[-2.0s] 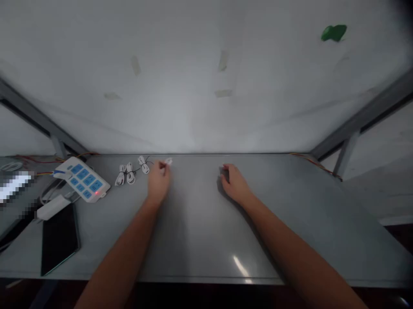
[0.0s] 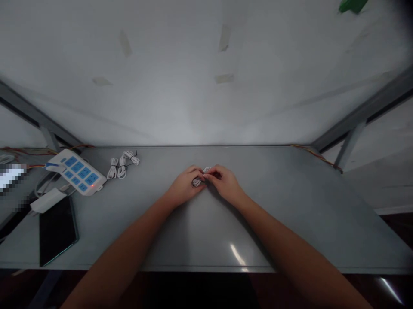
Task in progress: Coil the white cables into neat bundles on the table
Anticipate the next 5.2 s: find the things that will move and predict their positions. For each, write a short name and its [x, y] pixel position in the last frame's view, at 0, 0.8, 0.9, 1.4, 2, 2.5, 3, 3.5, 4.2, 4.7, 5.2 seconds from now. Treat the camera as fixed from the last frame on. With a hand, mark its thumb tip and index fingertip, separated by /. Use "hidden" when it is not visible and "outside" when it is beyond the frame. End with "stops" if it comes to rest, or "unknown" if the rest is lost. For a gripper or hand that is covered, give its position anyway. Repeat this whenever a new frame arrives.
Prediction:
white coiled cable: [200, 178] [200, 177] [200, 177] [201, 174] [202, 177] [204, 175] [208, 168] [206, 173] [194, 175] [191, 171] [197, 172]
black twist tie: hidden [202, 177] [202, 177] [205, 174] [208, 172] [209, 172] [211, 172] [215, 169] [204, 172] [219, 159] [240, 157]
left hand: [205, 184]/[206, 182] [199, 181]/[202, 177] [198, 181]/[203, 177] [201, 179]/[205, 175] [201, 179]/[206, 177] [203, 172]/[200, 166] [200, 172]/[198, 159] [210, 180]/[207, 169] [198, 172]/[199, 170] [193, 168]/[194, 165] [196, 169]/[199, 170]
right hand: [205, 175]/[205, 176] [205, 183]/[202, 179] [205, 183]/[202, 179] [206, 178]/[206, 174] [205, 176]/[206, 177] [208, 174]/[209, 177] [211, 175]/[211, 178] [210, 173]/[212, 177] [211, 177]/[204, 179] [226, 163]/[226, 165] [241, 160]/[238, 162]

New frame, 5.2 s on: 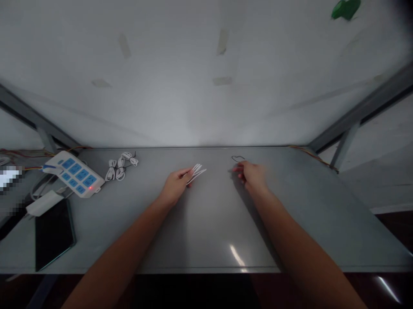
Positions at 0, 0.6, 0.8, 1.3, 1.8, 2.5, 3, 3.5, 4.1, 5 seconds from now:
white coiled cable: [196, 173] [200, 180] [199, 180] [212, 168] [236, 157] [235, 159] stops
white coiled cable: [130, 159] [130, 159] [130, 159] [130, 159] [130, 159] [129, 158] [188, 168] [201, 179] [200, 183] [204, 176]
black twist tie: [132, 157] [132, 157] [132, 157] [132, 157] [132, 157] [164, 162] [187, 165] [206, 173] [204, 180] [209, 174]
left hand: [195, 170]/[198, 171] [203, 179]/[201, 175] [201, 179]/[198, 175] [193, 173]/[193, 172] [179, 168]/[181, 165] [149, 165]/[144, 163] [188, 170]/[187, 168] [203, 181]/[206, 177] [203, 178]/[202, 176] [192, 170]/[205, 172]
right hand: [240, 161]/[237, 163] [202, 186]/[199, 178] [206, 183]/[200, 183] [219, 170]/[213, 170] [241, 165]/[238, 165] [233, 162]/[234, 159] [218, 170]/[215, 168] [207, 174]/[206, 176] [206, 181]/[206, 183] [212, 175]/[213, 179]

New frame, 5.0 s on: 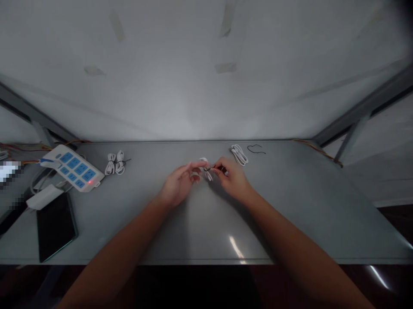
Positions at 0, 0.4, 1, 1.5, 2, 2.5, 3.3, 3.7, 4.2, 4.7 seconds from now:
white coiled cable: [206, 170] [205, 173] [202, 163] [203, 177] [200, 174] [176, 159] [198, 174] [225, 153] stops
black twist tie: [256, 149] [256, 149] [256, 149] [256, 149] [256, 149] [256, 149] [256, 149] [256, 149] [270, 164] [283, 179]
black twist tie: [210, 168] [212, 169] [212, 168] [210, 170] [208, 172] [222, 153] [257, 161] [257, 161] [253, 160] [282, 188]
black twist tie: [124, 160] [124, 160] [124, 160] [124, 160] [124, 160] [124, 160] [124, 160] [124, 160] [124, 160] [152, 161]
right hand: [213, 169]/[214, 173] [213, 169]/[214, 173] [213, 170]/[213, 174] [209, 172]/[210, 175] [212, 171]/[211, 176] [240, 157]/[238, 159] [202, 178]/[202, 173] [223, 156]/[228, 153] [262, 164]/[257, 167] [272, 168]/[281, 172]

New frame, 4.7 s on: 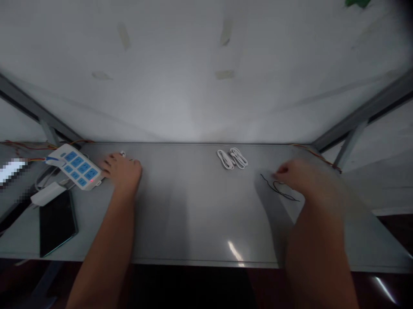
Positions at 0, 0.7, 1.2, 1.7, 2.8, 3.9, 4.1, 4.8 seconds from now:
white coiled cable: [122, 154] [191, 167] [193, 174] [195, 180] [196, 172] [194, 178] [196, 182] [202, 180]
black twist tie: [154, 162] [195, 164] [200, 172] [204, 173] [205, 175] [201, 176] [208, 182] [284, 196]
left hand: [133, 162]/[120, 156] [194, 168]/[195, 166] [200, 171]/[195, 164] [199, 168]/[202, 172] [207, 177]/[207, 174] [199, 175]/[202, 178] [200, 179]/[202, 187] [205, 182]/[204, 190]
right hand: [270, 172]/[279, 176] [201, 176]/[200, 168] [204, 175]/[201, 176] [205, 173]/[205, 177] [209, 170]/[210, 173] [209, 176]/[201, 178] [213, 175]/[205, 177] [281, 177]/[279, 177]

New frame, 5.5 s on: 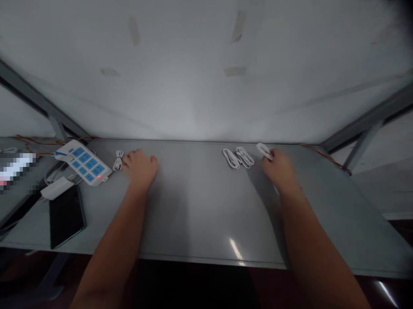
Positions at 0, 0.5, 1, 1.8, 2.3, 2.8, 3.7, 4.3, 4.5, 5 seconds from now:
white coiled cable: [245, 157] [250, 154] [254, 151] [255, 157] stops
white coiled cable: [230, 158] [230, 157] [242, 155] stops
white coiled cable: [265, 152] [271, 162] stops
white coiled cable: [118, 160] [147, 152] [197, 167] [202, 171] [203, 179] [203, 178] [208, 170] [206, 177] [206, 177] [203, 177]
black twist tie: [119, 158] [157, 162] [198, 166] [207, 174] [204, 181] [205, 178] [209, 168] [207, 175] stops
left hand: [152, 158]/[143, 153] [153, 159]/[152, 157] [196, 170]/[198, 165] [206, 171]/[204, 163] [204, 168]/[204, 168] [203, 167]/[203, 168] [202, 167]/[202, 165] [203, 166]/[205, 163] [202, 166]/[204, 163] [210, 177]/[213, 177]
right hand: [266, 158]/[263, 157] [229, 164]/[227, 151] [237, 160]/[238, 148] [212, 176]/[211, 176] [209, 183]/[207, 181] [210, 180]/[206, 182] [218, 172]/[219, 176] [211, 178]/[212, 177] [211, 178]/[209, 178] [214, 181]/[210, 180]

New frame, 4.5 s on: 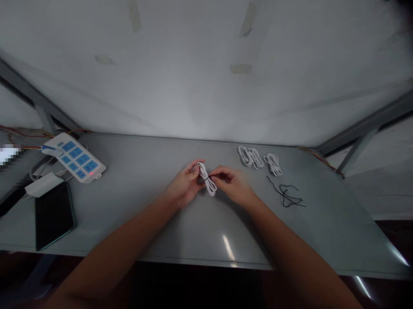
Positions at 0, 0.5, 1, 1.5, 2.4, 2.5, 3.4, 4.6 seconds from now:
white coiled cable: [208, 179] [204, 179] [205, 171] [205, 169] [209, 175] [209, 177] [206, 174] [210, 178]
black twist tie: [208, 178] [210, 177] [212, 172] [211, 170] [213, 173] [214, 175] [212, 175] [255, 191]
left hand: [202, 165]/[203, 162] [209, 177]/[212, 177] [208, 176]/[209, 174] [211, 173]/[209, 172] [213, 176]/[214, 174] [213, 175]/[215, 175] [210, 170]/[211, 176] [210, 175]/[212, 173]
right hand: [210, 178]/[208, 178] [213, 182]/[209, 181] [211, 173]/[214, 176] [214, 173]/[210, 173] [216, 174]/[213, 177] [217, 175]/[211, 178] [214, 175]/[210, 178] [242, 180]/[238, 172]

